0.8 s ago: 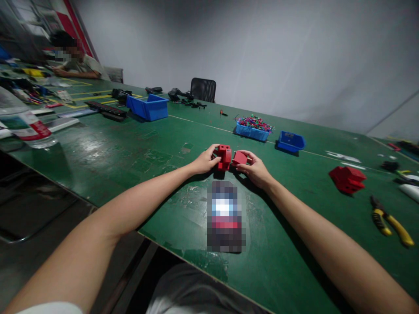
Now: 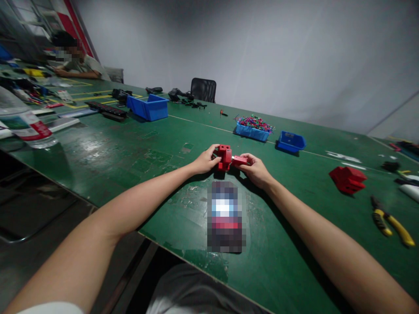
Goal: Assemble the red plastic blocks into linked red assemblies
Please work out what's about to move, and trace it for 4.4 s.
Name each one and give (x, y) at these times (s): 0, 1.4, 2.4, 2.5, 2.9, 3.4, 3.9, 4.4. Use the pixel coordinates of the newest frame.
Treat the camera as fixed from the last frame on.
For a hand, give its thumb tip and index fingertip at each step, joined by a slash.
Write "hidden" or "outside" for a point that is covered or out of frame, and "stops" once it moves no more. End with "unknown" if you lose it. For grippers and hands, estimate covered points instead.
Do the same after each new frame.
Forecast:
right hand: (236, 166)/(239, 159) (252, 161)/(249, 154) (238, 163)/(242, 158) (238, 161)/(242, 158) (241, 156)/(244, 156) (242, 156)/(242, 157) (238, 156)/(240, 157) (234, 157)/(235, 155)

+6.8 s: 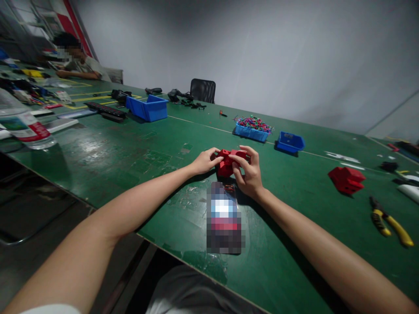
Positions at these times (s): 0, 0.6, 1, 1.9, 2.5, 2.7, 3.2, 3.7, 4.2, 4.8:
right hand: (234, 166)/(229, 157) (233, 165)/(237, 155) (234, 163)/(238, 156) (235, 166)/(228, 156) (234, 166)/(228, 155) (235, 166)/(228, 156) (234, 167)/(226, 157) (235, 166)/(226, 157) (231, 168)/(232, 156) (230, 167)/(235, 155)

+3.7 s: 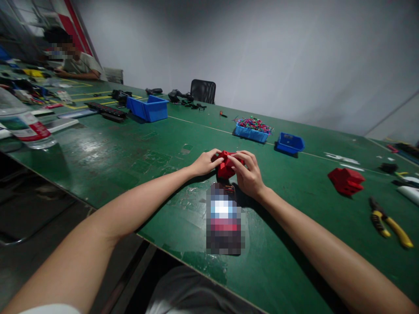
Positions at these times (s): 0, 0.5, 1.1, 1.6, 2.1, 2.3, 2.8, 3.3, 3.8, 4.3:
right hand: (235, 167)/(226, 157) (231, 168)/(232, 156) (230, 168)/(235, 156) (234, 168)/(233, 153) (235, 167)/(232, 152) stops

